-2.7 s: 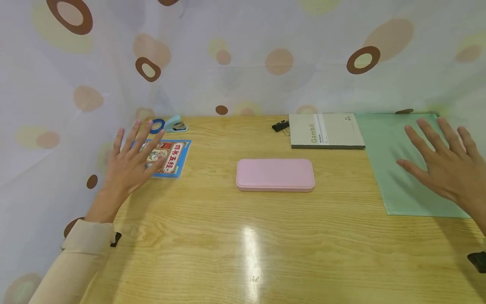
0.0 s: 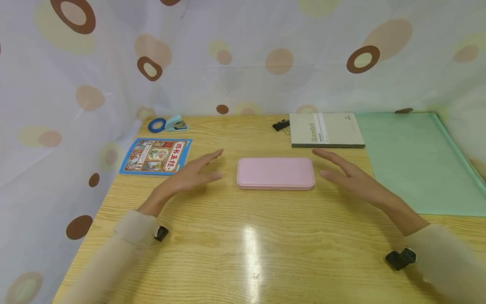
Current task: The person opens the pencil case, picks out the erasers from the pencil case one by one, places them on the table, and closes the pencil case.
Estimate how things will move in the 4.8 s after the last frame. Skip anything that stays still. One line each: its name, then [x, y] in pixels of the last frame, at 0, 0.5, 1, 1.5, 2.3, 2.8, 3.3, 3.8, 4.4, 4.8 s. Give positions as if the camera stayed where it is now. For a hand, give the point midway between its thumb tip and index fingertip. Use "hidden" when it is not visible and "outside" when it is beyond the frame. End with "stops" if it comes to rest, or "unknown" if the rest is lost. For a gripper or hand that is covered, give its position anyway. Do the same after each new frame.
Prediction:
pink pencil case: [276, 173] [276, 173] [275, 172] [273, 168] [272, 166] [271, 165] [271, 165] [274, 169] [274, 169] [276, 161]
left hand: [229, 161] [254, 172] [258, 172] [257, 167] [257, 163] [256, 162] [256, 162] [257, 167] [252, 163] [248, 160]
right hand: [320, 161] [285, 182] [283, 179] [278, 174] [279, 169] [280, 168] [281, 167] [303, 165] [309, 152] [312, 131]

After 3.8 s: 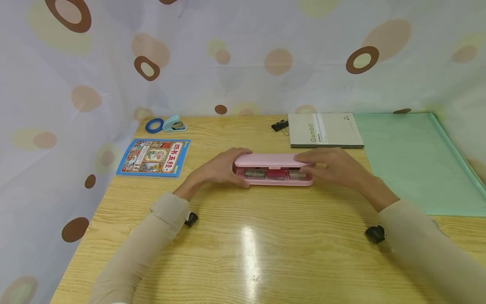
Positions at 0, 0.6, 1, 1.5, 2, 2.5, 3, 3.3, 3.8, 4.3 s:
dusty pink eraser: hidden [289, 162] [289, 162] [289, 162] [289, 162] [289, 162] [288, 161] [299, 155] [322, 150] [320, 155]
left hand: [256, 168] [251, 164] stops
right hand: [303, 166] [308, 153] [311, 132] [310, 141] [305, 148] [289, 161] [291, 162] [299, 156] [318, 151] [318, 154]

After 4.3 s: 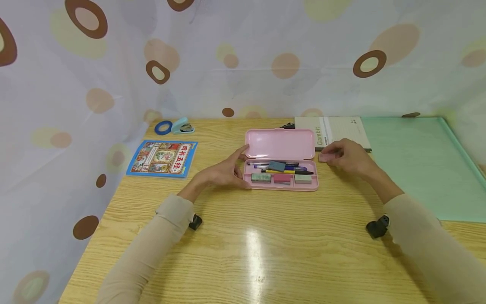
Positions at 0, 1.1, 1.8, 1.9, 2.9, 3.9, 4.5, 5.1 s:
dark blue eraser: [277, 165] [278, 165] [280, 164] [283, 162] [344, 153] hidden [348, 159] [348, 159]
right hand: [325, 157] [284, 164] [287, 165] [289, 163] [344, 155] [318, 167] [305, 178] [310, 173]

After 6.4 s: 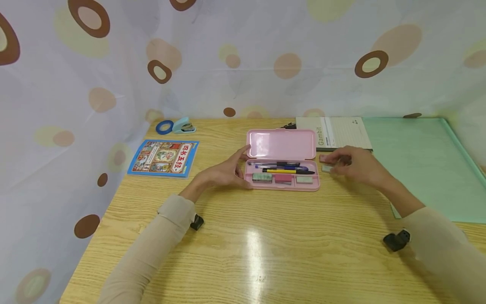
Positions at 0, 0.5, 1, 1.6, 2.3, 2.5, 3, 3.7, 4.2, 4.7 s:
off-white eraser: [304, 179] [304, 179] [304, 182] [304, 183] [304, 183] [306, 181] [335, 166] [351, 171] stops
right hand: [329, 166] [313, 179] [310, 183] [311, 182] [310, 182] [313, 178] [339, 163] [354, 167] [353, 161] [315, 171]

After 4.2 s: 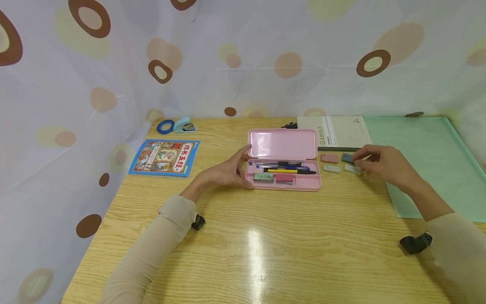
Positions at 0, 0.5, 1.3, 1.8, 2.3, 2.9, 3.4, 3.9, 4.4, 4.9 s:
red-pink eraser: [284, 177] [284, 177] [284, 178] [293, 177] [324, 168] [337, 177] stops
right hand: [354, 161] [316, 171] [290, 178] [298, 178] [324, 168] [338, 176] [329, 173] [308, 175] [291, 183] [290, 183]

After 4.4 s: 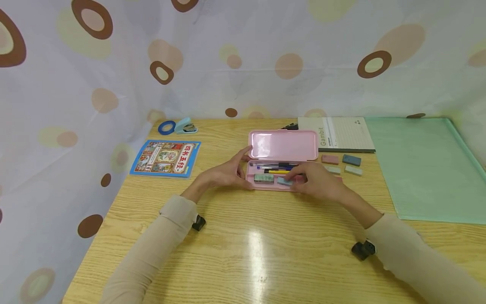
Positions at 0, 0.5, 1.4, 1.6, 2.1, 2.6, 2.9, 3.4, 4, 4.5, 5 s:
light blue eraser: [285, 182] [284, 183] [296, 177] [309, 174] [349, 174] [358, 182] stops
green patterned eraser: [264, 177] [264, 177] [264, 177] [264, 177] [264, 177] [264, 177] [264, 177] [264, 177] [264, 177] [263, 178] [283, 173]
right hand: [291, 184] [290, 184] [302, 174] [315, 171] [354, 171] [362, 177] [359, 173] [333, 167] [285, 174] [272, 178] [291, 174]

